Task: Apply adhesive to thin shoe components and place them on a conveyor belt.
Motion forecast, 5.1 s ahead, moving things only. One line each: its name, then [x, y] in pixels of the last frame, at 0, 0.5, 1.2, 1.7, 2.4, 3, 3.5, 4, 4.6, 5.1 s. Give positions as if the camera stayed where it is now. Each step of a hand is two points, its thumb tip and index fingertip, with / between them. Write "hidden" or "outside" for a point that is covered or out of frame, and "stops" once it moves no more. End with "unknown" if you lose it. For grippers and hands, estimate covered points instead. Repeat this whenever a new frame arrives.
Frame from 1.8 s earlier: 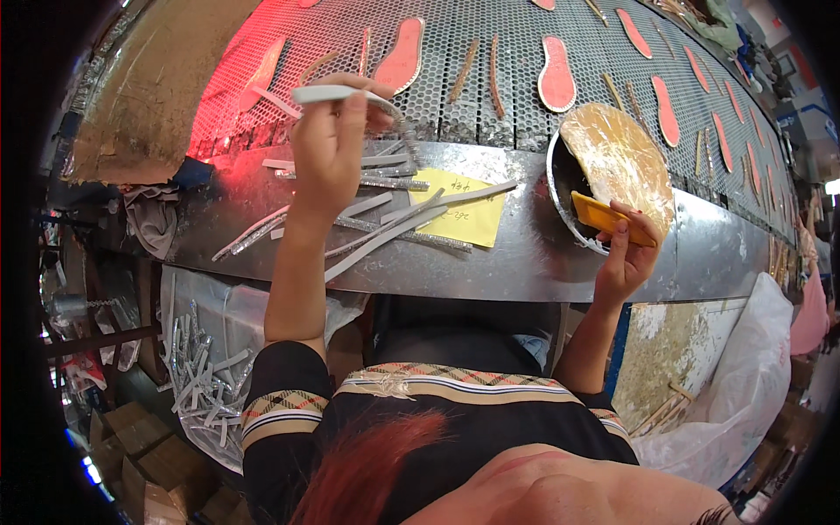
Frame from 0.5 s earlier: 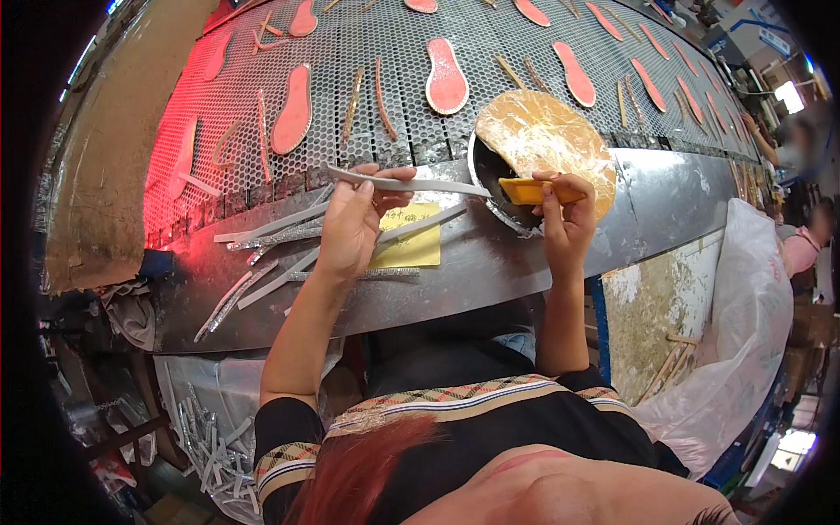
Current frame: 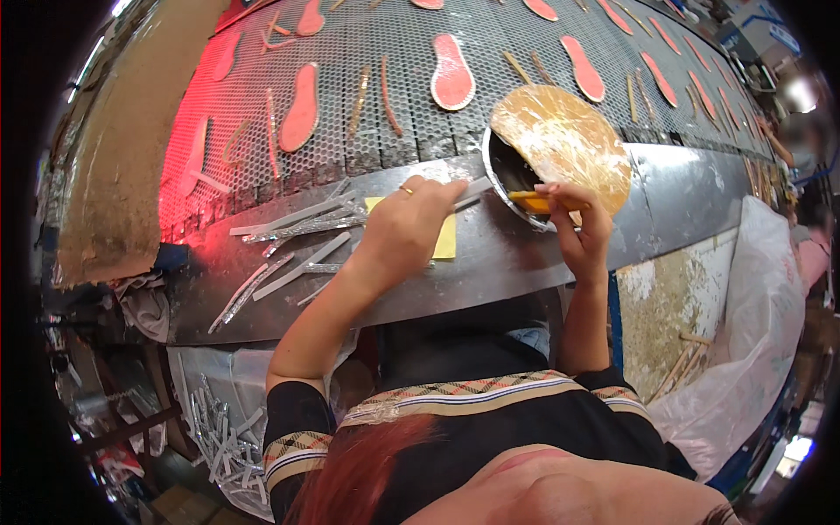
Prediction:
thin silver-grey strap: [453, 194] [477, 198] [452, 193] [365, 9] stops
thin silver-grey strap: hidden hidden hidden hidden [315, 211] [441, 185] [455, 186] [491, 185] [502, 199] [311, 120]
left hand: [442, 207]/[457, 178] [481, 204]/[485, 192] [467, 208]/[478, 194] [358, 95]/[381, 49] [303, 200]/[299, 199] [375, 171]/[383, 173] [388, 174]/[402, 183] [432, 175]/[434, 160] [456, 203]/[458, 190] [361, 174]/[358, 143]
right hand: [555, 200]/[558, 190] [546, 193]/[555, 183] [559, 188]/[565, 180] [555, 195]/[562, 186] [550, 196]/[555, 187] [557, 190]/[566, 179] [541, 189]/[550, 179] [551, 195]/[560, 184] stops

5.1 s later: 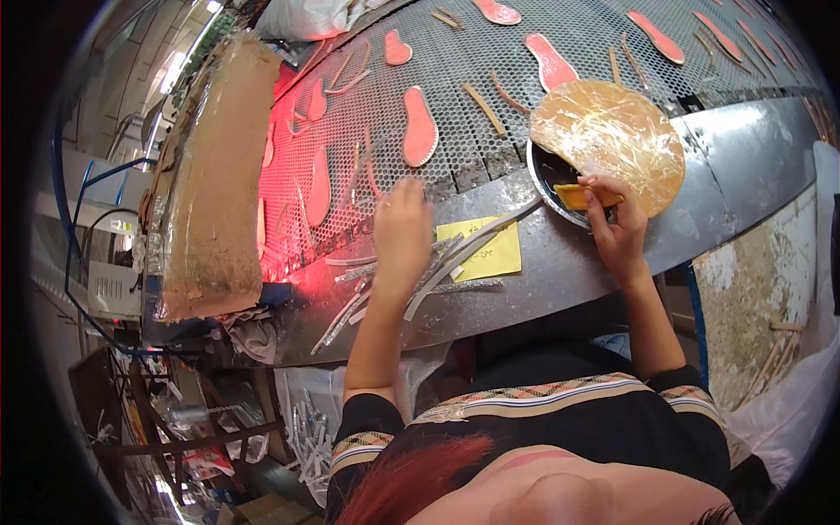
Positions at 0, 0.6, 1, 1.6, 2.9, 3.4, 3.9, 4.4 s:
yellow glue brush: [585, 197] [587, 195] [589, 193] [600, 191] [596, 192] [586, 176] [578, 174] [589, 182]
thin silver-grey strap: [356, 177] [325, 189] stops
thin silver-grey strap: hidden [404, 245] [410, 242] [473, 230] [450, 156] [463, 178] [463, 173] [464, 169]
left hand: [423, 207]/[414, 182] [415, 226]/[406, 225] [390, 240]/[362, 234] [435, 256]/[419, 235] [511, 205]/[508, 151] [516, 214]/[510, 161] [516, 214]/[508, 163] [516, 205]/[504, 158]
right hand: [591, 194]/[594, 181] [589, 193]/[595, 180] [592, 194]/[597, 180] [607, 187]/[611, 172] [599, 190]/[603, 177] [586, 175]/[602, 166] [576, 169]/[590, 161] [591, 175]/[598, 168]

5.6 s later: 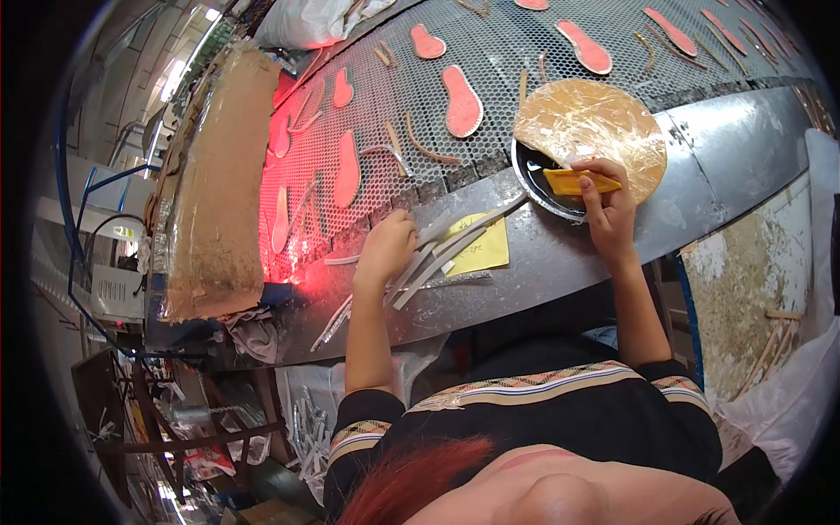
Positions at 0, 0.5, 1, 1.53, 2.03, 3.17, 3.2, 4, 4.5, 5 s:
yellow glue brush: [579, 182] [569, 182] [559, 193] [557, 191] [581, 188] [583, 171] [578, 168] [568, 159] [568, 177] [564, 171]
thin silver-grey strap: [423, 240] [419, 231] [388, 204] [425, 219] [470, 221] [468, 182] [471, 182] [480, 178] [425, 131] [472, 195]
left hand: [415, 239]/[414, 231] [411, 244]/[405, 240] [386, 216]/[376, 210] [440, 231]/[434, 222] [486, 225]/[476, 219] [481, 172]/[485, 172] [483, 174]/[484, 173] [487, 170]/[473, 171] [436, 152]/[446, 147] [510, 180]/[492, 198]
right hand: [584, 178]/[586, 165] [569, 187]/[568, 174] [563, 192]/[558, 180] [562, 190]/[556, 179] [592, 182]/[581, 170] [593, 170]/[595, 152] [587, 169]/[589, 151] [569, 154]/[567, 143] [569, 174]/[566, 165] [572, 168]/[571, 152]

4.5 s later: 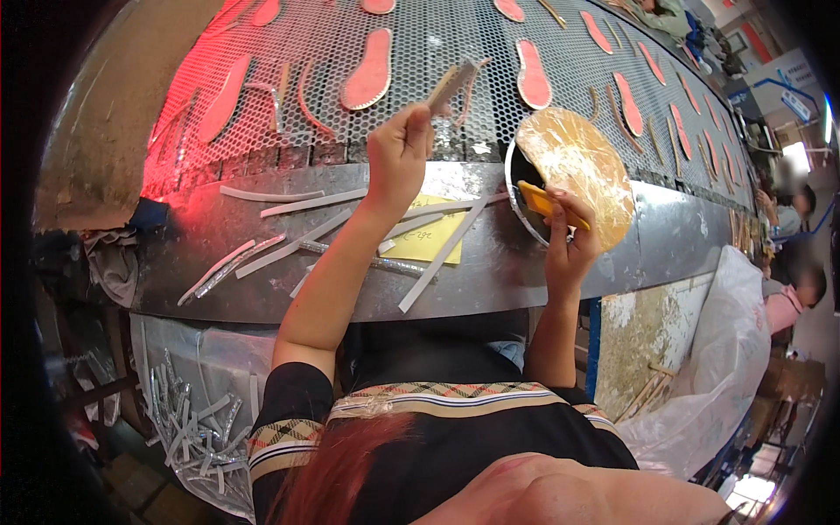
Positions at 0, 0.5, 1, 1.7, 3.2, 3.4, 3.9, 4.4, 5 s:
thin silver-grey strap: [446, 89] [443, 178] [431, 170] hidden hidden hidden [365, 0] stops
thin silver-grey strap: [427, 210] [427, 210] [427, 210] [427, 210] [376, 214] [427, 200] [421, 190] [416, 215] [437, 168]
thin silver-grey strap: [442, 255] [442, 255] [442, 255] [442, 255] [442, 255] [442, 255] [442, 255] [471, 209] [471, 186]
left hand: [437, 116]/[445, 116] [486, 180]/[453, 187] [462, 176]/[460, 161] [354, 100]/[349, 105] [407, 237]/[415, 213] [399, 231]/[401, 215] [405, 218]/[402, 203] [444, 209]/[441, 195] [434, 189]/[426, 179]
right hand: [554, 204]/[554, 194] [569, 204]/[574, 190] [558, 206]/[559, 196] [561, 209]/[561, 197] [563, 213]/[564, 201] stops

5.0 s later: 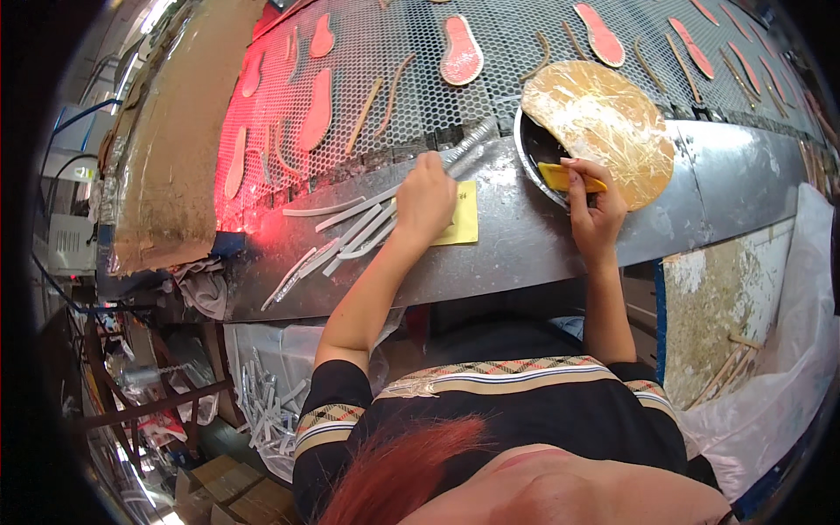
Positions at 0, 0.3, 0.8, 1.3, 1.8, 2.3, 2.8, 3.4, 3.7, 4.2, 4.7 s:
yellow glue brush: [570, 179] [569, 181] [567, 180] [568, 180] [577, 182] [572, 179] [572, 181] [577, 179] [589, 178] [577, 174] [584, 181]
thin silver-grey strap: [446, 157] [430, 145] [364, 147] [381, 145] [449, 167] [470, 173] [468, 192] [478, 201] [481, 203] [471, 203] [460, 167]
thin silver-grey strap: [453, 171] [424, 164] [404, 175] [408, 178] [434, 200] [471, 202] [479, 199] [485, 201] [485, 201] [455, 219] [479, 185]
left hand: [449, 178]/[440, 170] [424, 166]/[410, 157] [392, 158]/[391, 158] [421, 166]/[409, 164] [451, 183]/[443, 159] [464, 192]/[455, 192] [476, 205]/[473, 197] [476, 216]/[463, 202] [475, 217]/[463, 205] [473, 205]/[476, 205] [474, 169]/[470, 163]
right hand: [574, 173]/[573, 165] [574, 176]/[575, 168] [572, 176]/[571, 167] [573, 175]/[573, 167] [579, 176]/[577, 168] [577, 174]/[577, 165] [578, 174]/[576, 164] [584, 172]/[581, 164] [596, 174]/[596, 162] [579, 174]/[578, 163] [587, 177]/[584, 163]

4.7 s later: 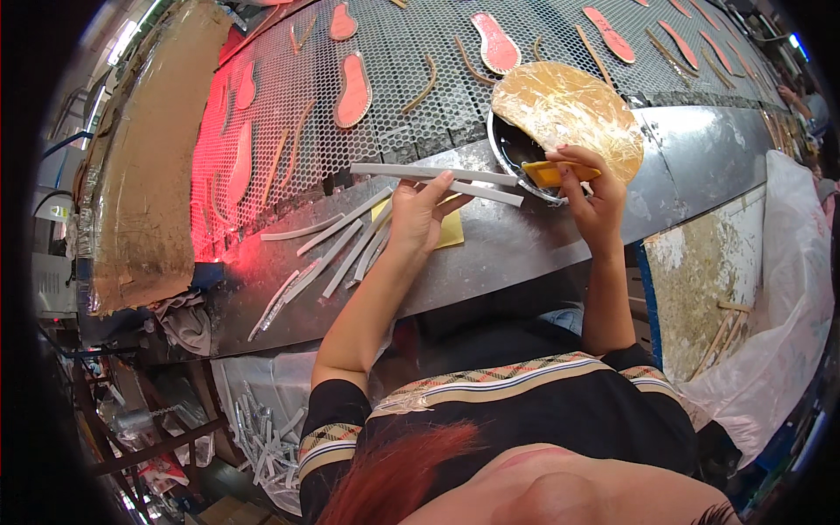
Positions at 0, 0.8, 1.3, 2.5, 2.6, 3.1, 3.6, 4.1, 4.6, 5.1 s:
yellow glue brush: [558, 172] [559, 179] [566, 175] [563, 164] [551, 169] [555, 169] [557, 150] [535, 164] [575, 158] [575, 163]
thin silver-grey strap: [434, 173] [435, 180] [433, 177] [442, 191] [442, 190] [466, 195] [470, 196] [469, 199] [397, 151] [252, 103]
thin silver-grey strap: [457, 188] [455, 186] [450, 183] [461, 194] [455, 194] [483, 202] [487, 206] [484, 208] [413, 153] [259, 56]
left hand: [449, 174]/[444, 169] [455, 174]/[441, 179] [452, 172]/[445, 174] [468, 190]/[438, 203] [466, 189]/[437, 203] [477, 190]/[461, 187] [481, 192]/[474, 187] [481, 192]/[477, 187] [405, 160]/[388, 140] [356, 163]/[347, 146]
right hand: [560, 168]/[556, 155] [559, 170]/[559, 159] [567, 166]/[571, 158] [567, 160]/[575, 151] [559, 159]/[567, 150] [559, 161]/[558, 152] [562, 153]/[562, 141] [540, 158]/[539, 149] [587, 153]/[584, 143] [583, 159]/[580, 150]

